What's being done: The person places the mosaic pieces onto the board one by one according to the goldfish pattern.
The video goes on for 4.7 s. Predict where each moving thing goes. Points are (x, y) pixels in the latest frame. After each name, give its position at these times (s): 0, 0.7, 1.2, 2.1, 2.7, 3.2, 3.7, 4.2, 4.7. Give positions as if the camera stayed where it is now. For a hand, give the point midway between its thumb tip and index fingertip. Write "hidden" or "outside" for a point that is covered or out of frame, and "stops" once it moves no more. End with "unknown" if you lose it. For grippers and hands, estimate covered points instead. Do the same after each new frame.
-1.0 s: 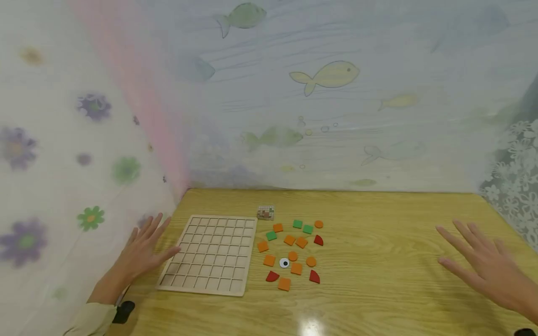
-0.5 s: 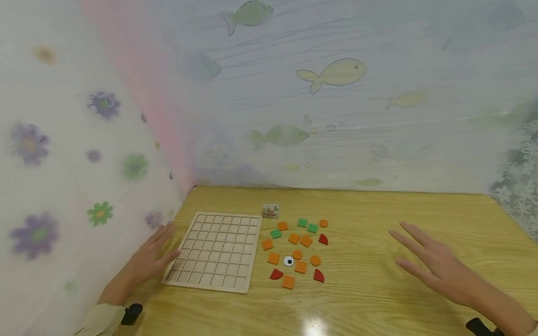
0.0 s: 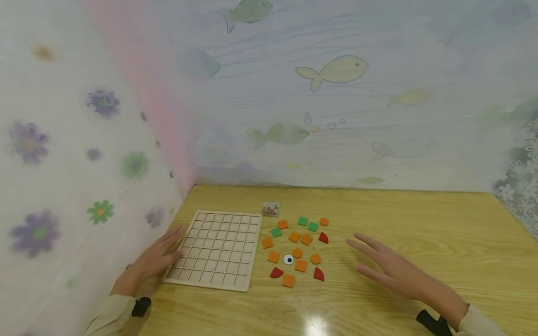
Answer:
orange rounded mosaic piece: (316, 259) (316, 259) (315, 259) (313, 259) (308, 253) (281, 242) (247, 238) (223, 240) (205, 238)
right hand: (349, 252) (315, 255) (308, 260) (308, 260) (303, 256) (277, 243) (244, 239) (221, 241) (201, 239)

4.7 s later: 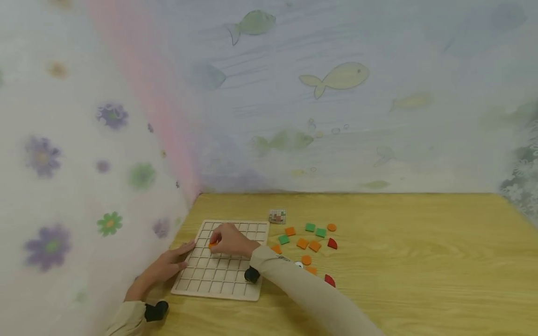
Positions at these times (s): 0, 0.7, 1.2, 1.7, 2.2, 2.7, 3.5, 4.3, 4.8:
orange rounded mosaic piece: (212, 246) (200, 242) stops
right hand: (208, 248) (199, 244) (197, 243) (198, 243) (202, 241) (223, 235) (267, 236) (310, 228) (325, 227)

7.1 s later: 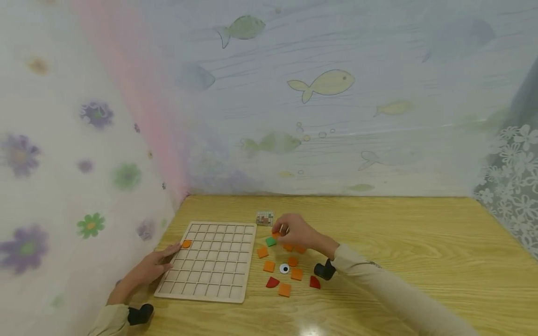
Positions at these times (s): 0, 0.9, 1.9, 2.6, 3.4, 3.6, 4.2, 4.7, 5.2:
orange rounded mosaic piece: (277, 234) (227, 254) (193, 267) (176, 267) stops
right hand: (272, 237) (222, 256) (187, 270) (172, 270) (172, 264) (174, 263) (183, 255) (205, 255) (234, 266)

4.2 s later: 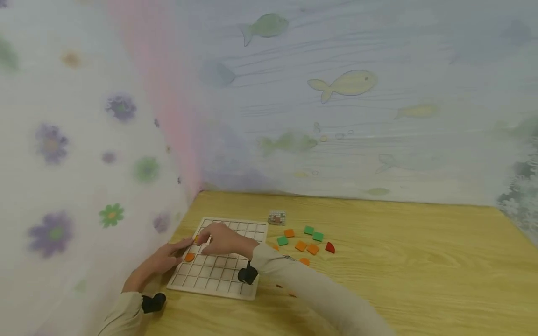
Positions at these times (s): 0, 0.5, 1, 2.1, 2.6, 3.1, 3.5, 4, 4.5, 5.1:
orange rounded mosaic piece: (304, 261) hidden hidden (305, 262) (304, 262) (304, 263) (302, 261) (291, 260) (276, 263) (249, 268)
right hand: (197, 250) (219, 251) (248, 263) (301, 264) (300, 265) (299, 265) (298, 262) (287, 262) (271, 264) (246, 269)

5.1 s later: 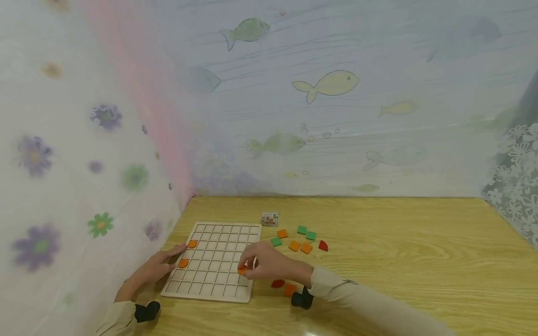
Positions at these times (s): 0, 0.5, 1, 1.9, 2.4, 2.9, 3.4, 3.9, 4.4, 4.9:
orange rounded mosaic piece: (242, 270) (223, 275) (205, 277) (187, 276) stops
right hand: (238, 272) (217, 277) (201, 278) (183, 279) (185, 277) (193, 276) (219, 275) (247, 271) (275, 267) (299, 256)

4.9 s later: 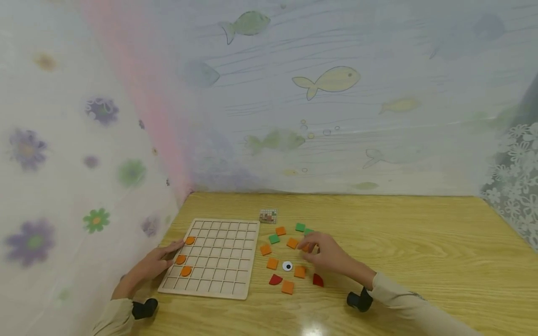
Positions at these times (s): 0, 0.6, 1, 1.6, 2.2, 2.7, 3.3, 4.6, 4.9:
red quarter-circle mosaic piece: (321, 244) (321, 244) (321, 242) (320, 243) (313, 245) (309, 246) (300, 246) (248, 247) (236, 248)
right hand: (297, 253) (317, 246) (315, 243) (313, 245) (311, 247) (308, 248) (297, 248) (245, 249) (235, 250)

